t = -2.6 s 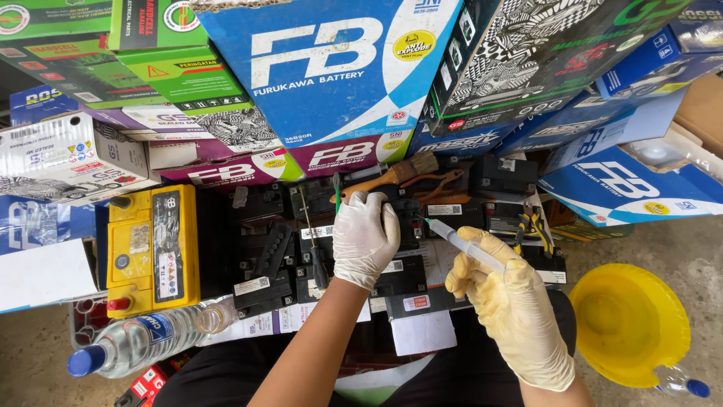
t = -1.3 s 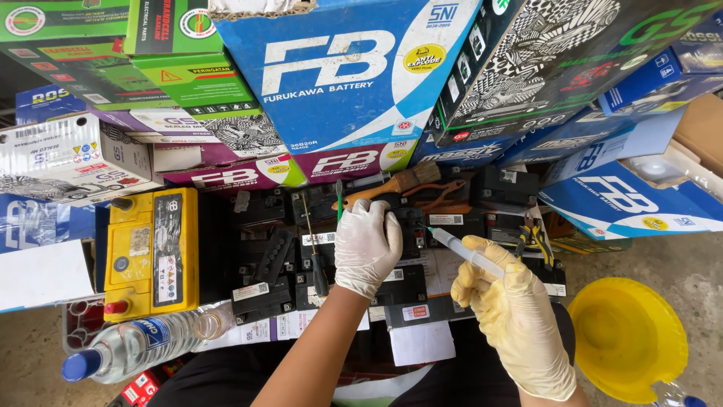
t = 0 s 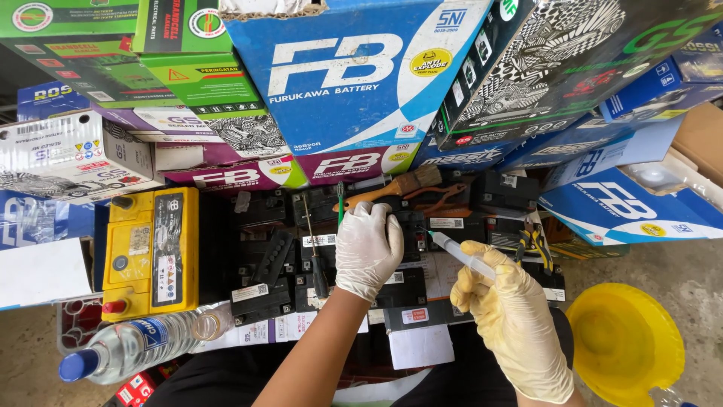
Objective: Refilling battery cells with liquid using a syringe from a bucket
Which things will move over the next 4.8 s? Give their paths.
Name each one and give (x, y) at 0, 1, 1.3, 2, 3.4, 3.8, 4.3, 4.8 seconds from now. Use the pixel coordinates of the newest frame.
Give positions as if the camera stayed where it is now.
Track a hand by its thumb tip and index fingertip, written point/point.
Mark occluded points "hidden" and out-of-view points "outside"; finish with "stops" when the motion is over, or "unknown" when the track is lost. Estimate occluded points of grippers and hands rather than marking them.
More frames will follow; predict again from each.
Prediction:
right hand: (505, 266)/(465, 247) (499, 265)/(465, 251) (502, 270)/(462, 249) (507, 260)/(472, 244) (504, 250)/(473, 242) (502, 251)/(473, 242) stops

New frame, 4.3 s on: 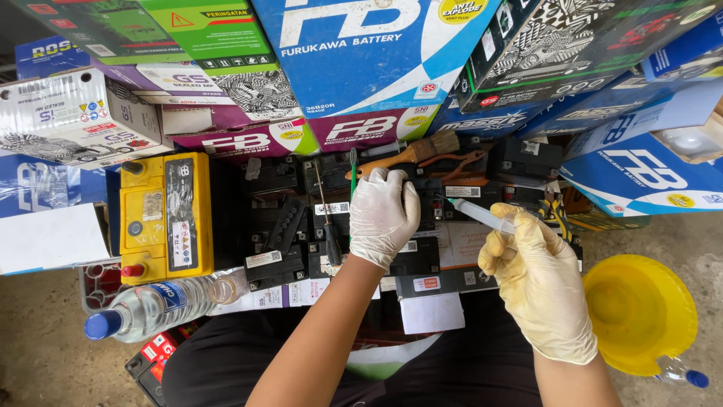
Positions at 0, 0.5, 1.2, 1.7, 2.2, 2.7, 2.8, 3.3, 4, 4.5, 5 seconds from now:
clear plastic syringe with green needle hub: (482, 216) (481, 215) (479, 216) (482, 234) (626, 291) (664, 338) (655, 337) (644, 338) (632, 323) (627, 314) (618, 312)
left hand: (408, 186)/(406, 181) (410, 185)/(406, 182) (409, 185)/(406, 182) (412, 186)/(407, 181) (425, 186)/(418, 173) (574, 327)/(593, 313) (614, 362)/(623, 348) (640, 356)/(605, 340) (620, 328)/(595, 332) (625, 324)/(599, 330) (612, 321)/(589, 327)
right hand: (526, 219)/(495, 210) (522, 220)/(495, 211) (512, 222)/(492, 215) (482, 267)/(476, 239) (597, 323)/(599, 294) (638, 345)/(636, 326) (628, 345)/(631, 327) (616, 345)/(617, 331) (615, 339)/(615, 324) (612, 333)/(611, 313) (606, 328)/(604, 311)

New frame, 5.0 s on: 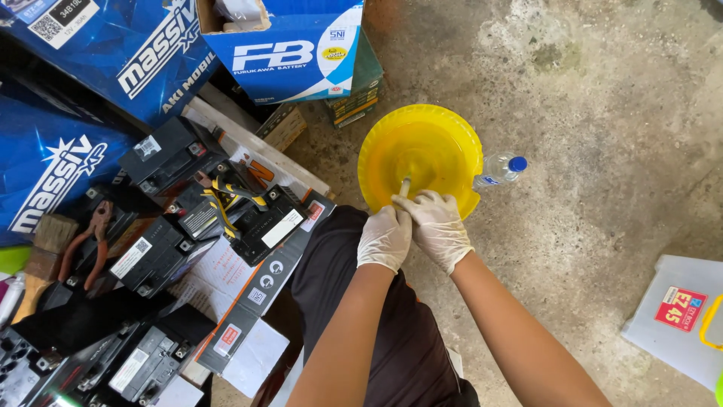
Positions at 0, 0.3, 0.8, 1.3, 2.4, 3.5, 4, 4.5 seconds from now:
right hand: (405, 216)/(394, 201) (408, 217)/(398, 203) (407, 216)/(402, 203) (401, 211)/(403, 205) (401, 214)/(402, 206) (405, 199)/(406, 190) (406, 202)/(407, 191) (402, 199)/(420, 184)

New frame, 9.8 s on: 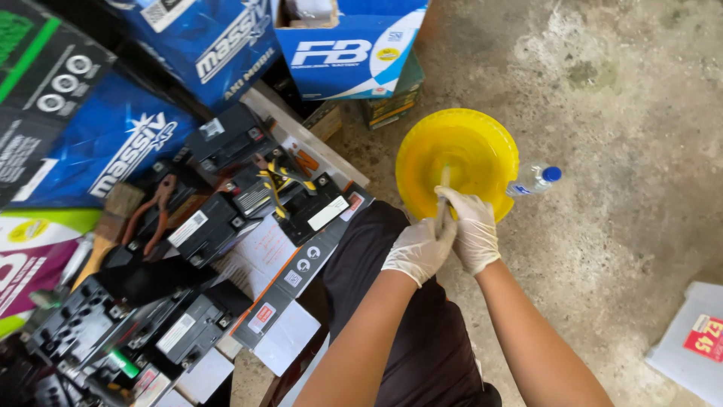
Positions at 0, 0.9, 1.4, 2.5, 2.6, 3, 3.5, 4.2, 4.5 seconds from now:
clear plastic syringe with green needle hub: (443, 201) (230, 396) outside outside outside outside outside outside outside
left hand: (450, 226)/(434, 238) (199, 402)/(225, 358) outside outside outside/(15, 308) (8, 315)/(43, 302) (7, 317)/(47, 305) stops
right hand: (439, 208)/(435, 191) (229, 397)/(209, 391) outside outside outside outside outside outside outside/(38, 403)

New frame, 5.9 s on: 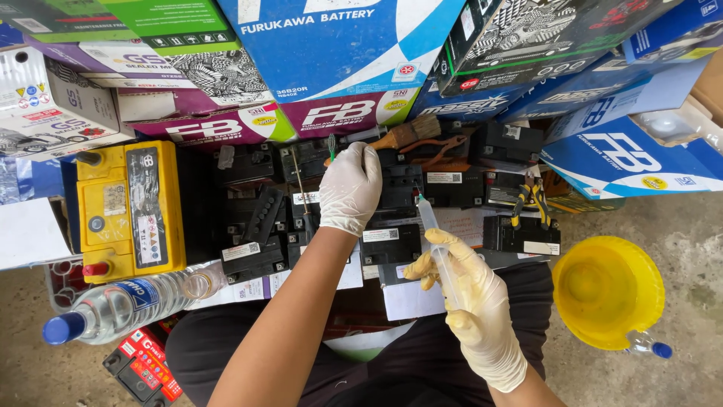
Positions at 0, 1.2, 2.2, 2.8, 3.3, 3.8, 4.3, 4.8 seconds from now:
right hand: (457, 318)/(429, 232) (448, 334)/(426, 237) (461, 324)/(433, 235) (451, 324)/(423, 230) (465, 318)/(433, 232) (475, 311)/(436, 231) (474, 306)/(438, 230) (472, 299)/(437, 232)

